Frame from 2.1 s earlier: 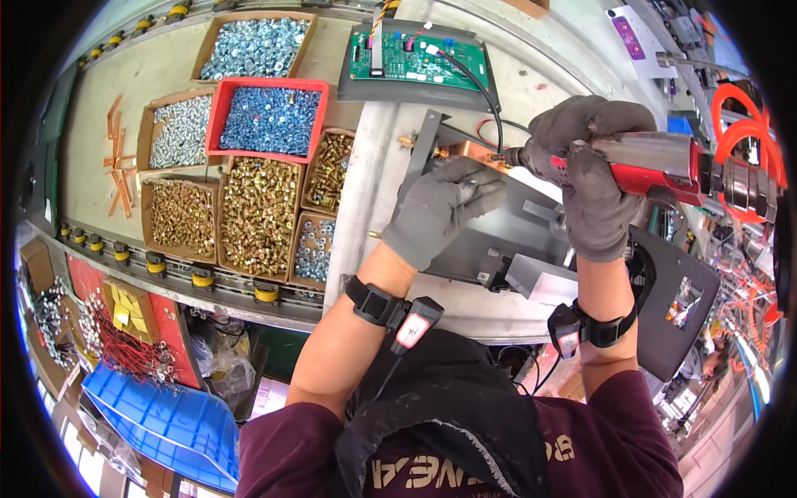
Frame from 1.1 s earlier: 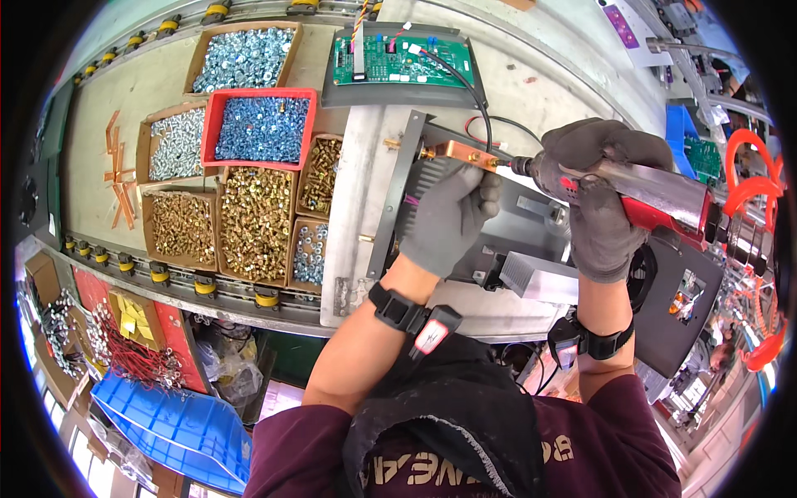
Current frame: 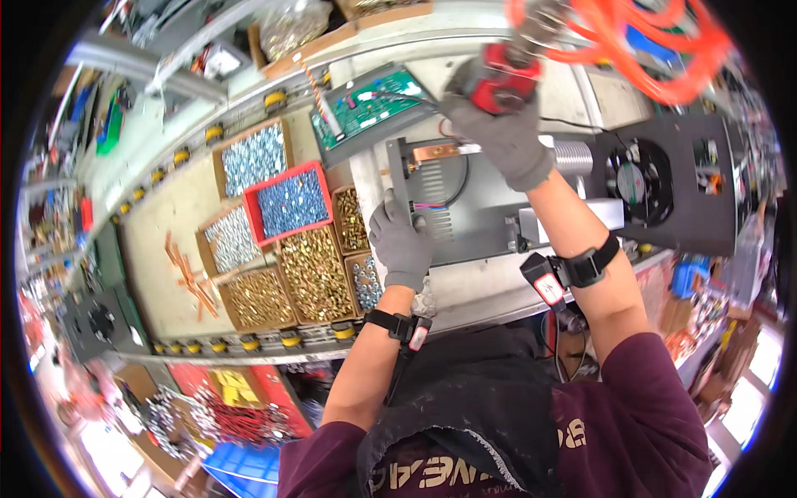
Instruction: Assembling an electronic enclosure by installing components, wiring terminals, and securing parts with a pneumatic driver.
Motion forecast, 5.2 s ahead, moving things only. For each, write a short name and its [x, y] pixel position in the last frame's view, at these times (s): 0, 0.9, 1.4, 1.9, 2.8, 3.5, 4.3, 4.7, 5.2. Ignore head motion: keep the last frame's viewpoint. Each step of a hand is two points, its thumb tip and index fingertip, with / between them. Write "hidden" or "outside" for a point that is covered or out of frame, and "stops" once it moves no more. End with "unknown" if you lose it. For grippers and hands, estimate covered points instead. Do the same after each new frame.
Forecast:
dark enclosure chassis with fan: [548, 199] [564, 193] [552, 206] [524, 193] [510, 189] [536, 201] [542, 204] [553, 194] [586, 223]
silver pneumatic driver with long socket: hidden outside hidden outside [547, 159] [543, 138] hidden hidden hidden
left hand: [421, 219]/[386, 191] [421, 279]/[381, 258] [425, 239]/[382, 202] [447, 242]/[407, 207] [433, 232]/[409, 224] [431, 229]/[408, 216] [424, 234]/[403, 204] [410, 249]/[372, 224] [466, 142]/[457, 100]
right hand: [445, 99]/[457, 81] [658, 304]/[668, 307] unknown

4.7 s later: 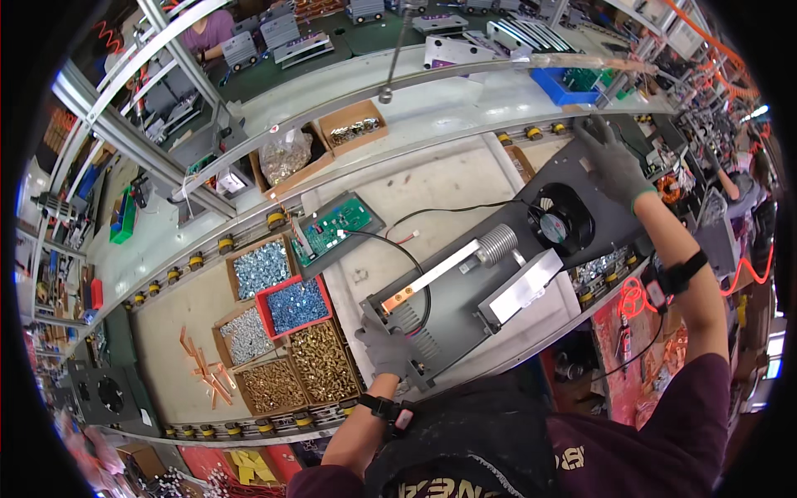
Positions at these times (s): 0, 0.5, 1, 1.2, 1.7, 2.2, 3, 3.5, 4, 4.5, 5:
dark enclosure chassis with fan: [504, 261] [542, 275] [540, 264] [517, 267] [625, 330] stops
left hand: [398, 330]/[364, 314] [425, 238]/[414, 206] [476, 204]/[477, 182] [463, 252]/[461, 232] [389, 406]/[380, 396] outside unknown
right hand: [593, 160]/[584, 131] [679, 265]/[670, 251] [660, 295]/[660, 270] [659, 300]/[650, 278] [568, 263]/[565, 262] [429, 417]/[423, 416] outside outside unknown

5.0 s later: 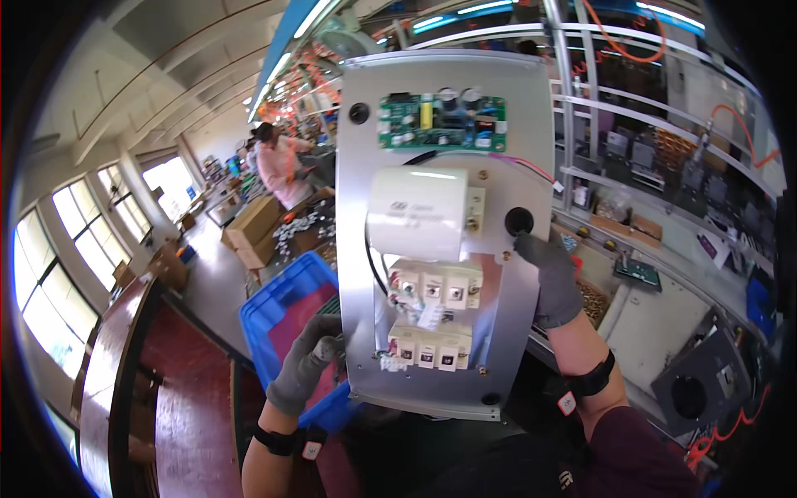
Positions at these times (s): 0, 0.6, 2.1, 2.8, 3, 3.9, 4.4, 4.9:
silver mounting plate with electronic components: [442, 237] [485, 207] [735, 304] [717, 362] [715, 361] [694, 333] [700, 299] [700, 299]
left hand: [335, 345]/[346, 324] [546, 269]/[532, 252] [712, 249]/[714, 250] [711, 326]/[704, 332] [702, 334]/[700, 330] [677, 302]/[679, 308] [662, 318]/[657, 320] [486, 299]/[481, 291]
right hand: [521, 237]/[504, 226] [542, 237]/[542, 219] [770, 284]/[771, 289] [744, 355]/[747, 353] [742, 357]/[745, 357] [722, 329]/[727, 329] [758, 283]/[756, 273] unknown

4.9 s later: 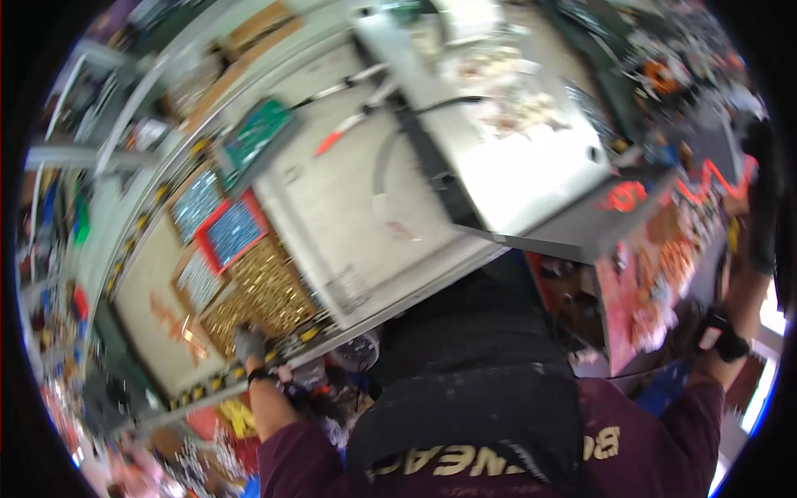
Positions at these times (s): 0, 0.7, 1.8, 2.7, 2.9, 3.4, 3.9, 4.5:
red pneumatic screwdriver: hidden [621, 249] [735, 273] [637, 288] [607, 291] [550, 339] [517, 347] [519, 311]
left hand: [255, 326]/[243, 324] [214, 340]/[216, 339] [646, 202]/[642, 197] [630, 259]/[622, 268] [610, 276]/[598, 284] [495, 283]/[499, 283] [478, 277]/[482, 279] [462, 200]/[460, 214]

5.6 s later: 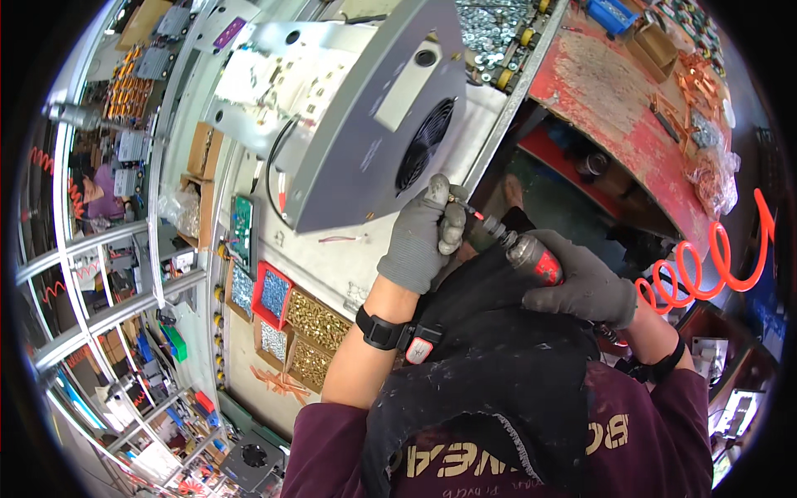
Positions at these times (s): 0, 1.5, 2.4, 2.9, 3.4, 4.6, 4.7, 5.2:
red pneumatic screwdriver: [529, 255] [541, 117] hidden hidden hidden hidden hidden hidden
dark enclosure chassis with fan: [380, 131] [380, 131] [457, 123] [388, 128] outside [176, 84] stops
silver mounting plate with electronic components: [284, 90] [284, 90] [284, 90] [314, 79] [362, 61] [284, 144] stops
left hand: [436, 179]/[462, 199] [429, 237]/[438, 240] [297, 228]/[304, 229] [333, 136]/[319, 139] [429, 144]/[422, 141] [267, 263]/[272, 259] [267, 259]/[272, 254] [341, 305]/[336, 297]
right hand: [528, 302]/[527, 241] [547, 147]/[541, 112] outside [421, 4]/outside outside [409, 20]/[401, 20] [416, 41]/[408, 40] [412, 54]/[407, 54]

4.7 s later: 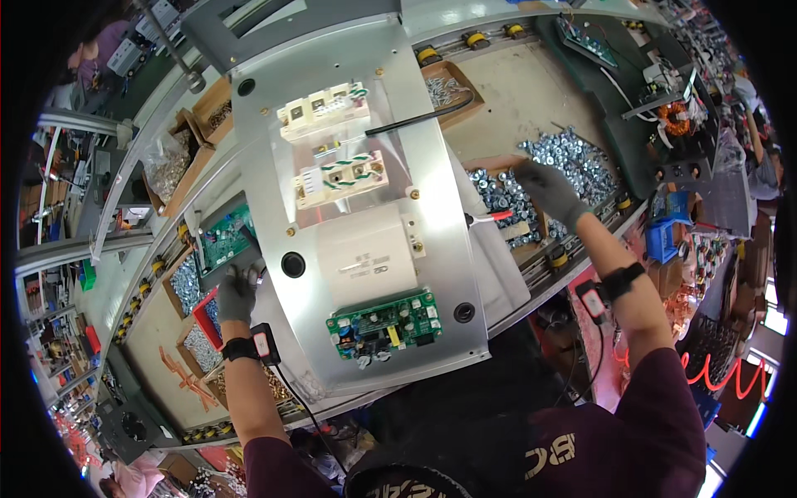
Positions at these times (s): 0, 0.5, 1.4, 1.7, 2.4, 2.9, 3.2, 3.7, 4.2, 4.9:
silver mounting plate with electronic components: [349, 212] [349, 212] [338, 160] [365, 164] [322, 276] [351, 279] [382, 258] [399, 294] [375, 289] [375, 289]
left hand: [226, 269]/[233, 266] [304, 374]/[300, 361] [313, 302]/[294, 279] [335, 285]/[303, 256] [327, 352]/[329, 328] [351, 308]/[365, 291] [360, 297]/[367, 277] [372, 297]/[398, 308] [446, 278]/[434, 263] [269, 480]/[269, 475]
right hand: [523, 179]/[514, 168] [500, 174]/[494, 167] [588, 263]/[544, 280] [601, 257]/[552, 274] [516, 312]/[480, 305] [458, 298]/[437, 295] [438, 345]/[432, 330] [439, 367]/[442, 360] [470, 258]/[457, 241] [488, 290]/[479, 269]

